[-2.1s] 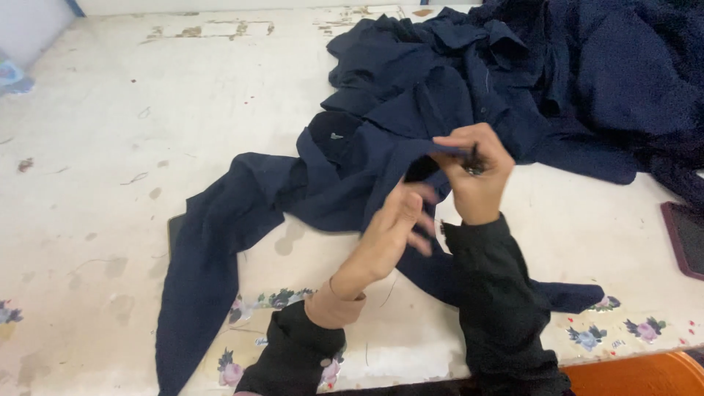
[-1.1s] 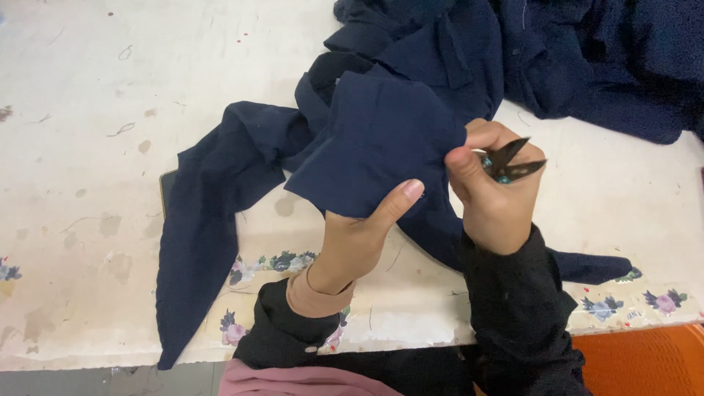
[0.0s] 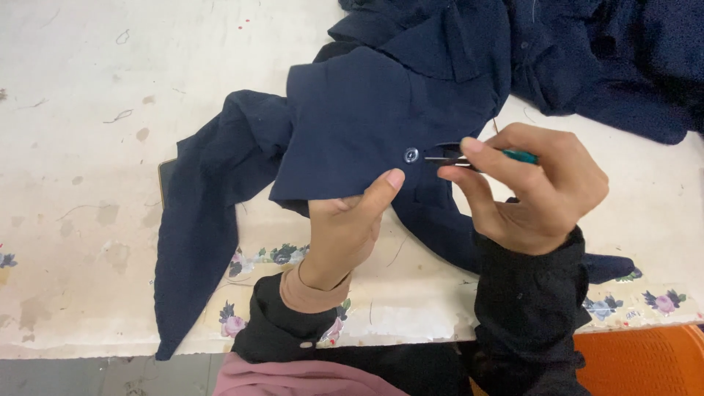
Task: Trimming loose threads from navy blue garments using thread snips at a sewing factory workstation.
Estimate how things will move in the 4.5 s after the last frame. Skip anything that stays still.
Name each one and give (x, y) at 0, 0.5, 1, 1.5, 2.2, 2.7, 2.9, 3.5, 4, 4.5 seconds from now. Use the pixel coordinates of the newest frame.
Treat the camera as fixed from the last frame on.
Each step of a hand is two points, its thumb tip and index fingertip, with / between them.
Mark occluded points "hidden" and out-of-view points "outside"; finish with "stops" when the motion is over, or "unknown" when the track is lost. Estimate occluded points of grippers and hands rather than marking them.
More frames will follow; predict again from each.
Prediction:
navy blue shirt: (368, 126) (368, 126) (369, 128) (370, 129) (366, 122) (363, 125) (359, 127) (375, 138) (380, 148) (391, 148)
thread snips with teal handle: (475, 158) (446, 159) (483, 150) (490, 153) (470, 178) (518, 129) (537, 130) (470, 182) (611, 169) (458, 203)
left hand: (397, 172)/(377, 155) (398, 175)/(378, 146) (406, 188)/(386, 154) (409, 188)/(386, 151) (383, 198)/(376, 185) (358, 156)/(353, 134) (370, 169)/(379, 153) (422, 212)/(431, 201) (407, 235)/(417, 218) (432, 216)/(431, 217)
right hand: (440, 160)/(467, 144) (425, 167)/(435, 154) (461, 154)/(472, 127) (471, 148)/(482, 136) (421, 150)/(437, 174) (457, 109)/(485, 72) (490, 94)/(515, 58) (411, 150)/(426, 136) (592, 125)/(558, 142) (437, 186)/(435, 189)

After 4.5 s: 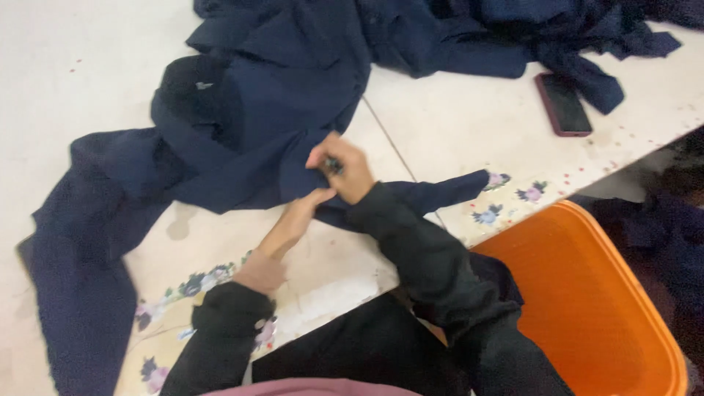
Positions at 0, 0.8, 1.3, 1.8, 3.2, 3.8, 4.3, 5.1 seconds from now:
navy blue shirt: (259, 137) (262, 129) (253, 126) (235, 91) (228, 78) (236, 81) (244, 74) (249, 62)
thread snips with teal handle: (331, 166) (303, 203) (321, 177) (351, 86) (387, 85) (398, 73) (360, 104) (382, 96)
left hand: (328, 188)/(331, 190) (265, 221)/(278, 227) (281, 173)/(299, 189) (287, 113)/(304, 149) (284, 108)/(305, 101) (275, 113)/(265, 94) (295, 124)/(312, 108) (292, 104)/(279, 91)
right hand: (307, 158)/(307, 161) (291, 192)/(290, 194) (290, 168)/(289, 165) (319, 49)/(317, 73) (346, 72)/(339, 98) (347, 37)/(350, 31) (312, 81)/(304, 94) (331, 86)/(325, 94)

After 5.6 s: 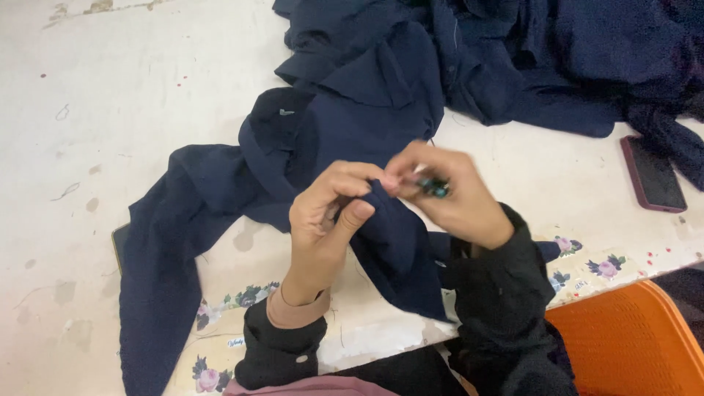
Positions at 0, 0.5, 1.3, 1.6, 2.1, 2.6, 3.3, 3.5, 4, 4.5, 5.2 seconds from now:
navy blue shirt: (347, 148) (345, 151) (336, 148) (346, 149) (331, 163) (328, 158) (334, 162) (334, 162) (336, 160) (360, 162) (332, 198)
thread snips with teal handle: (432, 187) (419, 194) (437, 196) (441, 203) (454, 191) (414, 200) (410, 194) (408, 193) (440, 182) (461, 147) (494, 220)
left hand: (374, 198)/(379, 202) (372, 190)/(382, 207) (375, 196)/(389, 205) (396, 196)/(385, 198) (364, 204)/(384, 205) (361, 204)/(382, 208) (372, 204)/(376, 217) (370, 206)/(379, 215) (375, 205)/(365, 227) (327, 164)/(306, 134) (331, 285)/(345, 287)
right hand: (385, 181)/(387, 174) (394, 206)/(393, 173) (384, 212)/(390, 169) (387, 178)/(393, 174) (424, 212)/(427, 164) (390, 193)/(391, 175) (387, 197)/(388, 178) (385, 193)/(386, 180) (416, 205)/(419, 138) (428, 129)/(418, 149) (486, 194)/(466, 224)

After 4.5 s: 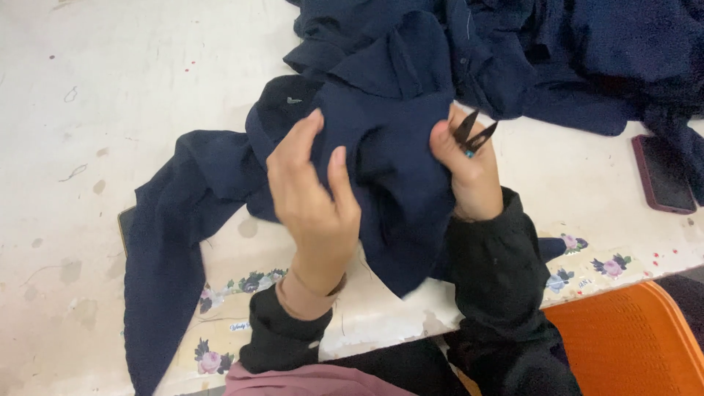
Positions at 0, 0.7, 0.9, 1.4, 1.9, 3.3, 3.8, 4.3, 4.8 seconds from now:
navy blue shirt: (368, 148) (339, 185) (342, 203) (342, 250) (334, 258) (343, 257) (327, 194) (334, 145) (334, 128)
thread snips with teal handle: (472, 135) (501, 211) (462, 263) (458, 328) (463, 353) (428, 314) (454, 249) (474, 108) (466, 161)
left hand: (337, 148)/(317, 117) (335, 271)/(349, 274) (358, 307)/(356, 285) (370, 352)/(355, 312) (368, 356)/(347, 313) (344, 317)/(317, 312) (370, 254)/(356, 244) (318, 139)/(343, 120) (353, 169)/(333, 102)
right hand: (439, 117)/(427, 137) (495, 184)/(473, 214) (472, 231)/(437, 246) (447, 296)/(461, 281) (428, 342)/(429, 355) (400, 314)/(405, 321) (424, 235)/(414, 242) (444, 77)/(450, 103) (400, 136)/(405, 126)

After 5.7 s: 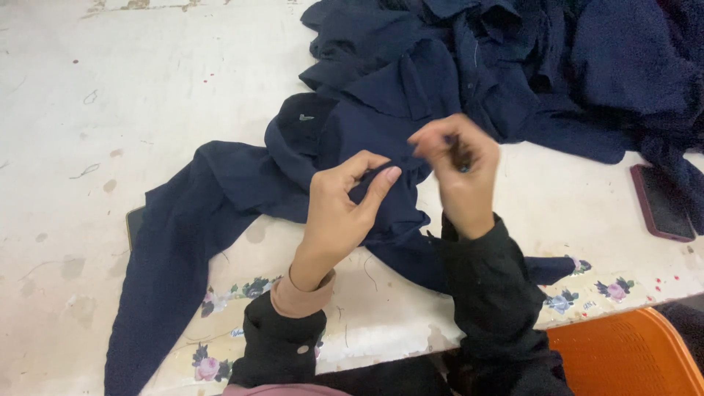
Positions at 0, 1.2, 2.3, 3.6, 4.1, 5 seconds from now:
navy blue shirt: (357, 143) (348, 153) (346, 141) (364, 153) (372, 139) (335, 138)
thread snips with teal handle: (459, 154) (429, 181) (422, 180) (431, 144) (483, 123) (474, 117)
left hand: (394, 167)/(396, 170) (388, 181)/(391, 160) (385, 172)/(382, 163) (311, 156)/(314, 139) (377, 202)/(387, 120) (405, 179)/(362, 95)
right hand: (423, 127)/(415, 136) (410, 182)/(419, 156) (407, 178)/(415, 158) (392, 160)/(409, 137) (442, 145)/(451, 122) (444, 105)/(438, 89)

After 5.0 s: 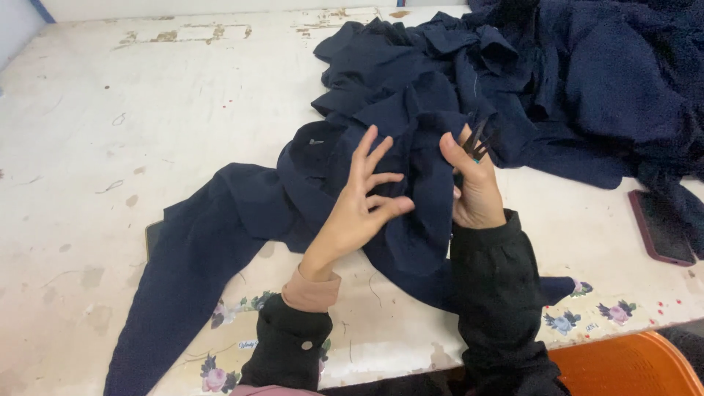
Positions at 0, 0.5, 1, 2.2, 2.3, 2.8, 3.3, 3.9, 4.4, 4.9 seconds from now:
navy blue shirt: (347, 165) (375, 180) (338, 183) (356, 169) (357, 173) (364, 158) (368, 163) (376, 162) (372, 170) (370, 180)
thread snips with teal handle: (473, 148) (449, 162) (419, 198) (466, 170) (470, 174) (474, 178) (440, 218) (447, 215) (443, 212) (544, 185)
left hand: (410, 203)/(371, 127) (360, 179)/(359, 170) (313, 178)/(308, 176) (425, 214)/(414, 187) (446, 236)/(416, 186) (370, 183)/(389, 175) (385, 196)/(360, 198) (401, 205)/(400, 196) (408, 204)/(404, 201) (369, 198)/(366, 188)
right hand: (445, 137)/(440, 123) (411, 151)/(424, 154) (403, 204)/(385, 195) (433, 150)/(430, 163) (437, 149)/(437, 164) (427, 157)/(439, 165) (415, 191)/(396, 189) (403, 205)/(399, 200) (406, 196)/(407, 186) (496, 173)/(510, 164)

